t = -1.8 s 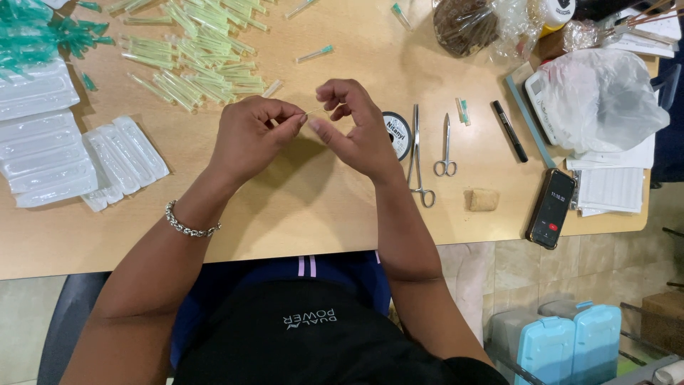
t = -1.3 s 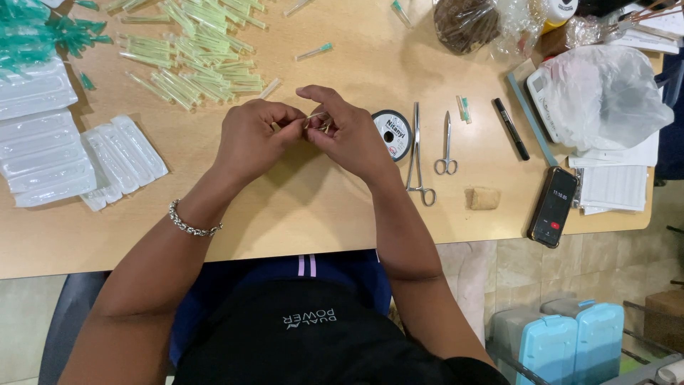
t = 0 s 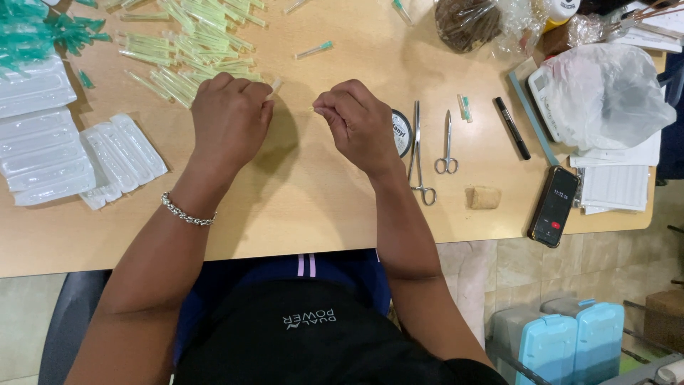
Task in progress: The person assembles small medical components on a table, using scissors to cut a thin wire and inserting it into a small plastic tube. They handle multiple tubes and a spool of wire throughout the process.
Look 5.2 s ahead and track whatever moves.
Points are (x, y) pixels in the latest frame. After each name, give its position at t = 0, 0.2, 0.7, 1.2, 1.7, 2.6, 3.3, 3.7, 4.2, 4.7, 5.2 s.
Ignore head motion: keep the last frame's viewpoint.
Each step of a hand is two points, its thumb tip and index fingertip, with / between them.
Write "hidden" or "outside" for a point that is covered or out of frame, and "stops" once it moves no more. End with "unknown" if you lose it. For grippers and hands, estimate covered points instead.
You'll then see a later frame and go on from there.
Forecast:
clear plastic needle cap: (274, 88) (284, 104) (303, 107) (305, 107) (302, 108) (301, 109) (304, 114) (307, 114) (303, 110) (308, 117) (308, 120)
left hand: (266, 100)/(267, 94) (279, 112)/(276, 101) (297, 111)/(295, 103) (297, 113)/(295, 107) (293, 111)/(298, 106) (298, 113)/(308, 106) (295, 115)/(307, 109) (299, 115)/(314, 111) (294, 112)/(309, 106) (307, 122)/(307, 120) (304, 131)/(304, 129)
right hand: (321, 101)/(319, 105) (319, 101)/(319, 104) (330, 97)/(328, 100) (326, 99)/(325, 103) (318, 108)/(317, 106) (309, 136)/(319, 76) (325, 111)/(325, 102) (317, 113)/(317, 100) (315, 124)/(322, 90) (309, 125)/(311, 105) (311, 128)/(310, 115)

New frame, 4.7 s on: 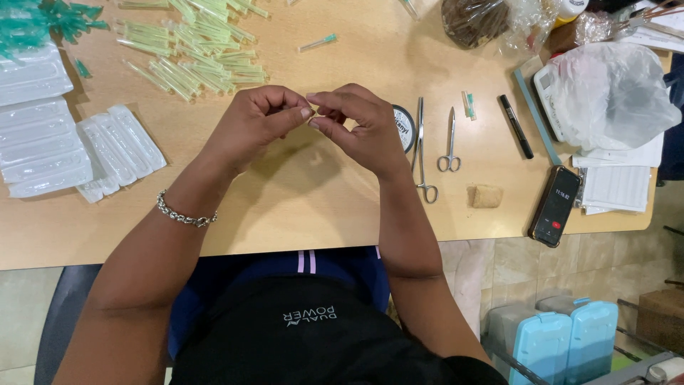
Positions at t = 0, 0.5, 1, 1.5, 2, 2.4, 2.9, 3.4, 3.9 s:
clear plastic needle cap: (310, 111) (309, 115) (308, 112) (307, 107) (304, 98) (301, 100) hidden hidden hidden
needle with green hub: hidden hidden hidden outside outside outside outside outside (348, 41)
left hand: (309, 117)/(308, 115) (305, 126)/(305, 124) (306, 120)/(307, 119) (302, 109)/(314, 109) (297, 102)/(310, 102) (296, 100)/(309, 98) outside outside (327, 44)/(326, 43)
right hand: (311, 120)/(313, 99) (312, 123)/(312, 110) (311, 118)/(309, 109) (313, 108)/(313, 101) (308, 101)/(312, 94) (304, 103)/(306, 99) (325, 94)/(323, 91) (341, 83)/(339, 82) (359, 71)/(370, 45)

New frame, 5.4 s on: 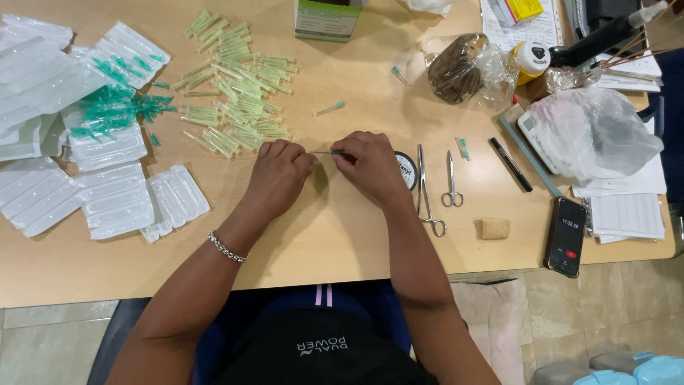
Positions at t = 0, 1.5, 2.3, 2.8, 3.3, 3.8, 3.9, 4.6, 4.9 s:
black spool of green line: (402, 171) (402, 171) (402, 171) (396, 160) (359, 126) (365, 131) (364, 132) (363, 138) (391, 121)
left hand: (311, 166)/(308, 164) (130, 97)/outside (307, 222)/outside (360, 167)/(344, 128) (339, 151)/(343, 133) (336, 150)/(342, 143) (333, 148)/(340, 142) (352, 168)/(339, 121) (329, 143)/(333, 137)
right hand: (336, 156)/(333, 147) (621, 155)/(572, 133) (642, 148)/(628, 87) (381, 186)/(395, 132) (338, 142)/(376, 109) (336, 156)/(384, 109) (340, 152)/(379, 106) (374, 144)/(388, 125) (407, 132)/(420, 119)

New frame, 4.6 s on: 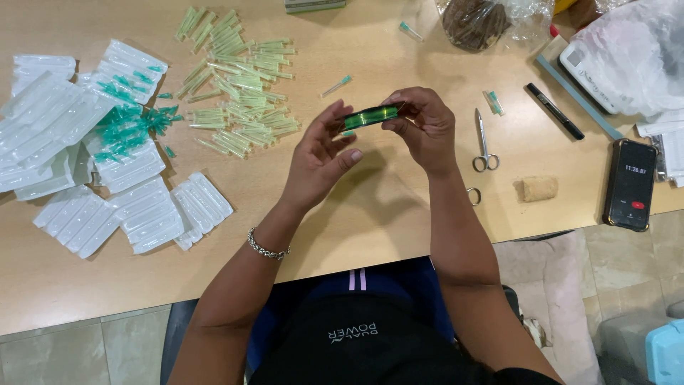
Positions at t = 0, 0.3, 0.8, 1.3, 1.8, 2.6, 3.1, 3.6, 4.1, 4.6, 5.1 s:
black spool of green line: (371, 117) (400, 92) (445, 101) (385, 162) (404, 157) (436, 125) (427, 137) (419, 125) (418, 117) stops
left hand: (362, 153)/(342, 103) (334, 129)/(338, 122) (279, 105)/(281, 100) outside/(100, 16) unknown
right hand: (384, 121)/(397, 97) (420, 100)/(433, 83) (470, 80)/(461, 68) (378, 147)/(371, 141) (390, 136)/(381, 136) (428, 100)/(425, 105) (411, 117)/(407, 114) (404, 109)/(404, 101) (452, 97)/(451, 86) (488, 164)/(495, 156) (483, 168)/(491, 156)

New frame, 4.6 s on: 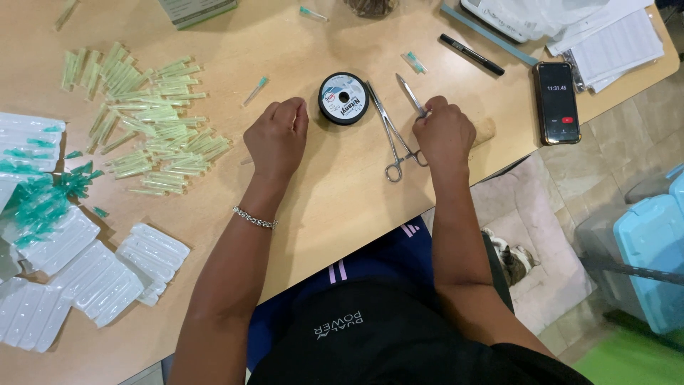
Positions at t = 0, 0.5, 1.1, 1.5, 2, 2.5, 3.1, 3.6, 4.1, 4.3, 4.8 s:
needle with green hub: (276, 137) (276, 137) (276, 137) (276, 137) (276, 137) (276, 137) hidden hidden hidden hidden (227, 116)
small steel scissors: (417, 105) (411, 110) (335, 126) (331, 117) (329, 117) (407, 101) (401, 105) stops
left hand: (300, 104)/(301, 102) (299, 103)/(299, 102) (298, 104)/(299, 102) (295, 103)/(297, 101) (296, 102)/(297, 101) (259, 75)/(261, 73) (274, 84)/(282, 82) (280, 81)/(283, 84) (281, 130)/(273, 124) (261, 149)/(272, 146) (232, 122)/(218, 100)
right hand: (426, 122)/(431, 112) (422, 127)/(426, 114) (334, 130)/(340, 149) (328, 123)/(334, 145) (325, 125)/(333, 138) (409, 119)/(413, 112) (268, 107)/(268, 78) (292, 90)/(291, 85) (397, 26)/(395, 27) (392, 30)/(391, 35) (285, 96)/(282, 97)

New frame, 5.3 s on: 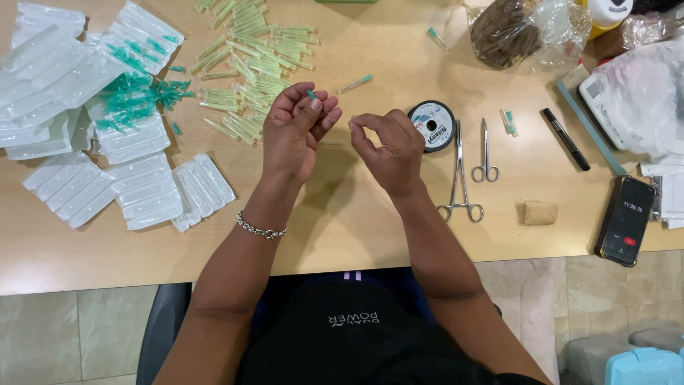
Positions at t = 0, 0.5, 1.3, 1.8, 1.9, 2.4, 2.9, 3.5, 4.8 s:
right hand: (352, 121)/(355, 118) (349, 128)/(352, 125) (351, 131)/(353, 134) stops

